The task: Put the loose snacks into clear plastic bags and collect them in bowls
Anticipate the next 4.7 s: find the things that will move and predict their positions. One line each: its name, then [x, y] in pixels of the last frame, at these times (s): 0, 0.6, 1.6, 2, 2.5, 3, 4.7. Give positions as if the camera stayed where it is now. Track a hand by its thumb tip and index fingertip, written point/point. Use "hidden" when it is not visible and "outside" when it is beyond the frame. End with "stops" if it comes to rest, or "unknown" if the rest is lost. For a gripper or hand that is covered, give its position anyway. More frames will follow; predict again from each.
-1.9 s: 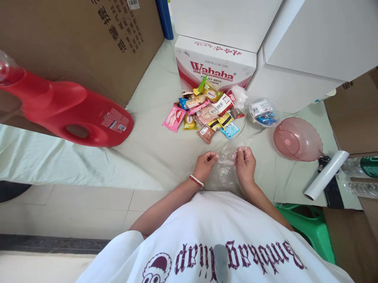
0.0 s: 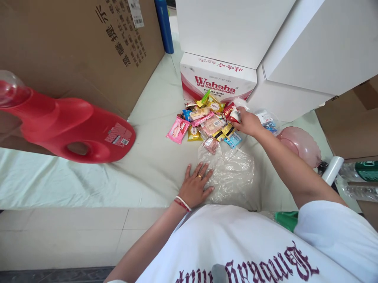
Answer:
clear plastic wrap: [229, 173] [229, 179] [223, 165] [224, 162] [214, 167] [232, 168] [269, 119]
red and white snack packet: [234, 115] [222, 172] [220, 172] [220, 172] [218, 171] [223, 170] [269, 119]
left hand: [213, 187]/[214, 171] [204, 187]/[201, 170] [203, 178]/[202, 183] [203, 160]/[195, 153] [200, 159]/[200, 154] [223, 168]/[227, 170] [203, 185]/[205, 183]
right hand: [233, 124]/[238, 109] [227, 182]/[222, 165] [240, 165]/[243, 168] [239, 152]/[241, 149] [227, 168]/[218, 168] [225, 179]/[219, 180] [271, 119]/[275, 123]

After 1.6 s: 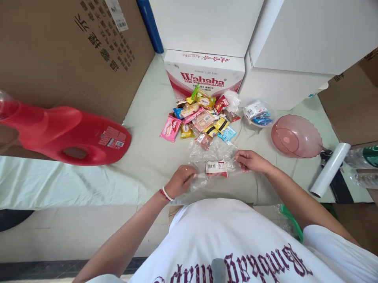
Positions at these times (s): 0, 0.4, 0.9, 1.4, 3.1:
clear plastic wrap: [215, 160] [217, 157] [207, 162] [224, 162] [264, 109]
red and white snack packet: [216, 167] [216, 167] [212, 166] [218, 165] [265, 109]
left hand: [195, 174]/[196, 178] [196, 156]/[189, 150] [194, 156]/[194, 151] [215, 163]/[220, 165] [196, 181]/[199, 179]
right hand: [232, 159]/[236, 161] [232, 145]/[234, 142] [219, 163]/[210, 163] [218, 174]/[213, 175] [266, 108]/[271, 113]

